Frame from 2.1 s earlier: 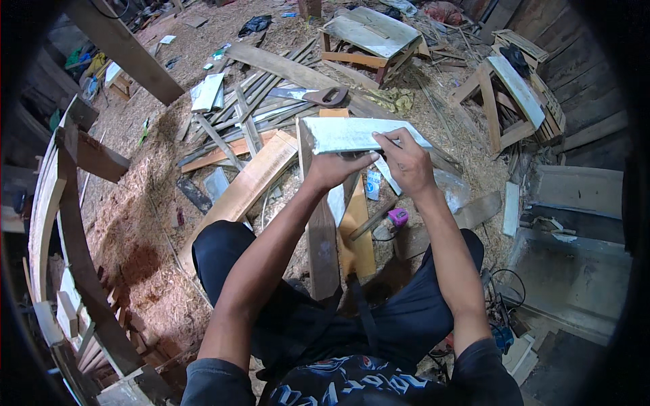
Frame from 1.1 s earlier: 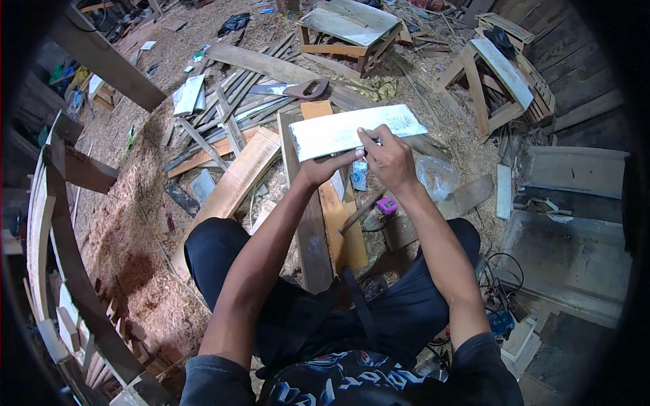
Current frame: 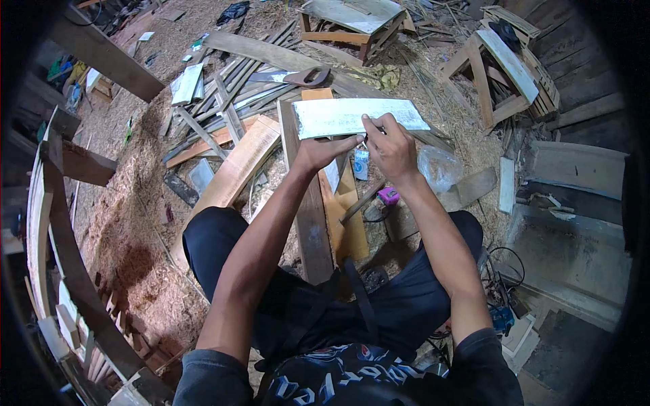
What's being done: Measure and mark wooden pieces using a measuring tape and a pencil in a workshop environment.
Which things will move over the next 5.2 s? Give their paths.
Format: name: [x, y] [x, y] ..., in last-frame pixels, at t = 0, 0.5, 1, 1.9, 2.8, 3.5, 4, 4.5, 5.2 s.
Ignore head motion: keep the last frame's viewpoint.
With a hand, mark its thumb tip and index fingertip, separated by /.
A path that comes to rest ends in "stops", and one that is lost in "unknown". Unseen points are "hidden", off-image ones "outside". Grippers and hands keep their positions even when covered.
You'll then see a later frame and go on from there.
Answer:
white painted wooden board: [357, 116] [355, 114] [370, 108] [366, 105] [362, 113] [328, 111] [307, 116] [327, 115] [327, 119]
white grooved wooden board: [333, 175] [333, 175] [333, 175] [346, 159] [346, 170] [339, 216] [342, 231] [341, 227] [337, 224]
left hand: [362, 140]/[359, 125] [355, 140]/[350, 119] [338, 111]/[342, 108] [326, 112]/[330, 109] [347, 113]/[302, 81] [315, 96]/[319, 94] [292, 82]/[302, 85] [307, 93]/[319, 95] [306, 99]/[315, 104]
right hand: [369, 136]/[364, 117] [364, 136]/[356, 118] [378, 131]/[382, 122] [356, 135]/[354, 142] [341, 136]/[346, 122] [333, 159]/[327, 155] [325, 163]/[313, 164] [332, 152]/[322, 154] [330, 154]/[322, 158]

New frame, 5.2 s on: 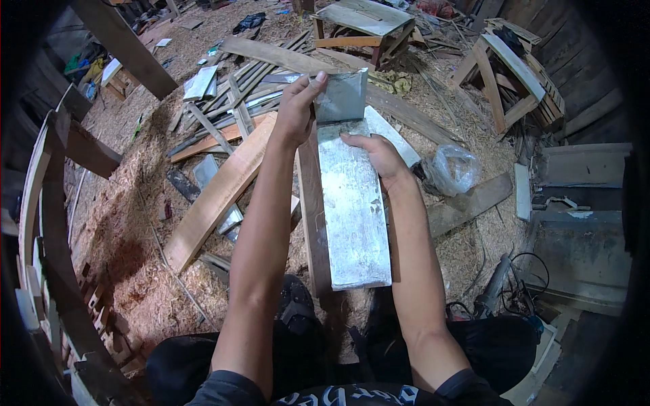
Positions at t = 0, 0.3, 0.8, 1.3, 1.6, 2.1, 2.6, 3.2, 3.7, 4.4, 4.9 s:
white painted wooden board: [341, 96] [342, 98] [341, 102] [341, 115] [328, 118] [269, 132] [275, 130] [288, 112] [273, 108] [260, 108] [268, 96]
white grooved wooden board: [353, 205] [354, 206] [328, 188] [392, 126] [386, 131] [359, 173] [360, 174] [376, 122] [380, 114] [405, 107] [395, 111]
left hand: [320, 73]/[329, 83] [321, 74]/[329, 83] [278, 78]/[296, 89] [263, 136]/[273, 147] [302, 157]/[308, 135] [284, 159]/[288, 145] [252, 152]/[303, 138] [321, 159]/[308, 128] [314, 143]/[317, 123] [303, 154]/[307, 103] [321, 156]/[315, 103]
right hand: [344, 137]/[334, 144] [345, 136]/[336, 141] [337, 136]/[348, 142] [354, 146]/[349, 138] [353, 153]/[346, 139] [347, 196]/[340, 182] [364, 157]/[377, 171] [396, 108]/[392, 116] [403, 98]/[391, 107] [421, 100]/[411, 91] [407, 102]/[394, 91]

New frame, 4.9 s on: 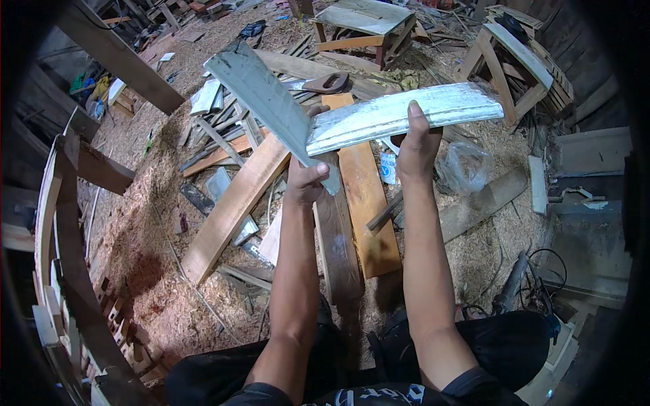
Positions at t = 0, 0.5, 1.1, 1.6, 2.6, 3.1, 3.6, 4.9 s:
white painted wooden board: [270, 110] [291, 95] [289, 90] [308, 71] [393, 92] [398, 107] [397, 104] [392, 109]
white grooved wooden board: [401, 115] [399, 120] [399, 121] [386, 116] [359, 153] stops
left hand: [328, 168]/[320, 112] [330, 153]/[319, 115] [330, 152]/[319, 117] [338, 129]/[317, 98] [359, 130]/[349, 82] [358, 136]/[356, 89] [359, 135]/[353, 91] [358, 138]/[354, 83]
right hand: [412, 105]/[399, 94] [419, 109]/[408, 102] [419, 114]/[402, 105] [408, 110]/[395, 119] [372, 147]/[377, 146] [350, 155]/[362, 132] [353, 153]/[363, 125] [367, 86]/[365, 81]

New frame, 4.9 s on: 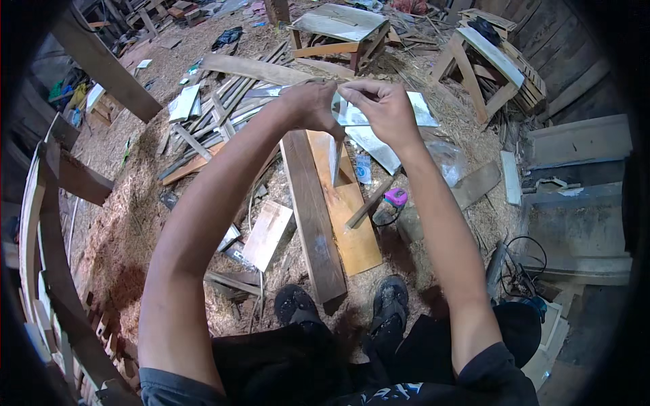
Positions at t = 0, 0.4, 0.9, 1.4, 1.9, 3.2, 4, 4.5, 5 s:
white painted wooden board: [366, 112] [404, 104] [405, 105] [408, 106] [362, 109] [360, 110] [355, 116] stops
small metal nail: [340, 89] [324, 102] [327, 103] [328, 100] [339, 109] [345, 90] [334, 99] stops
left hand: [335, 140]/[329, 88] [331, 136]/[328, 92] [334, 134]/[338, 82] [336, 117]/[334, 99] [339, 119]/[338, 103] [335, 119]/[338, 103] [336, 134]/[340, 88] [337, 137]/[341, 95] [342, 137]/[341, 93]
right hand: [343, 90]/[342, 85] [329, 102]/[326, 96] [336, 103]/[331, 95] [336, 104]/[331, 99] [347, 109]/[347, 98] [351, 88]/[355, 84] [342, 97]/[343, 94] stops

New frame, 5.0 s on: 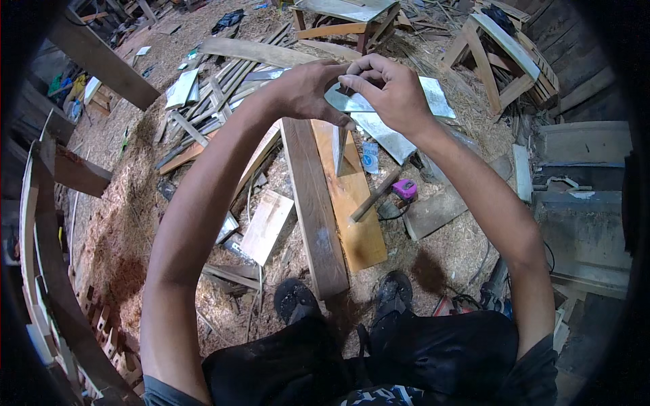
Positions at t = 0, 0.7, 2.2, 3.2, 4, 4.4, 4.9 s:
white painted wooden board: [364, 103] [428, 97] [368, 95] [327, 89] [242, 135] [345, 147] [361, 161]
white grooved wooden board: [338, 148] [338, 148] [338, 148] [306, 130] [312, 158] stops
left hand: [348, 124]/[348, 75] [347, 97]/[345, 83] [332, 92]/[327, 86] [285, 89]/[280, 79] [215, 144]/[215, 145] [310, 135]/[303, 136] [315, 159]/[309, 159]
right hand: [347, 80]/[349, 74] [348, 77]/[344, 67] [366, 162]/[380, 170] [287, 151]/[303, 110] [272, 140]/[263, 140] [336, 158]/[338, 145] [352, 169]/[347, 160]

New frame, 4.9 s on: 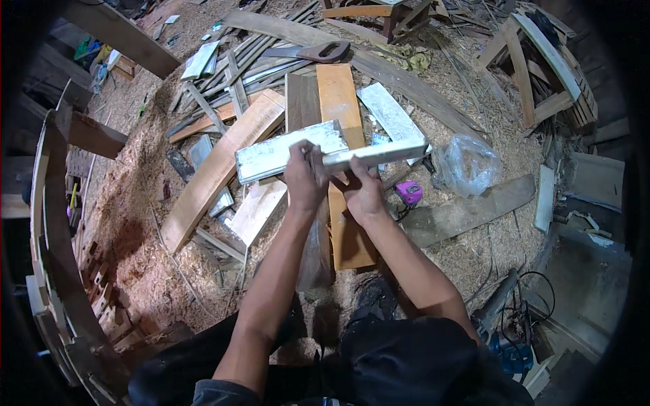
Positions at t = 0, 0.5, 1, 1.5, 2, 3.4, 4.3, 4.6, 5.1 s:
white painted wooden board: [368, 155] [378, 177] [376, 165] [376, 163] [369, 165] [365, 173] [368, 152] [371, 162] [372, 171]
white grooved wooden board: [284, 151] [278, 134] stops
small metal nail: hidden hidden hidden [340, 169] [345, 171] [369, 167] [359, 154] [361, 166] hidden
left hand: [316, 146]/[310, 145] [312, 140]/[308, 141] [317, 151]/[312, 155] [339, 172]/[337, 164] [345, 178]/[345, 167] [343, 190]/[343, 180] [348, 159]/[343, 146] [347, 175]/[349, 159] [357, 194]/[349, 159]
right hand: [356, 162]/[356, 151] [380, 174]/[374, 161] [382, 170]/[372, 147] [374, 159]/[368, 159] [377, 150]/[364, 158] [370, 167]/[374, 165] [363, 159]/[368, 153] [363, 171]/[368, 168] [367, 192]/[371, 189]

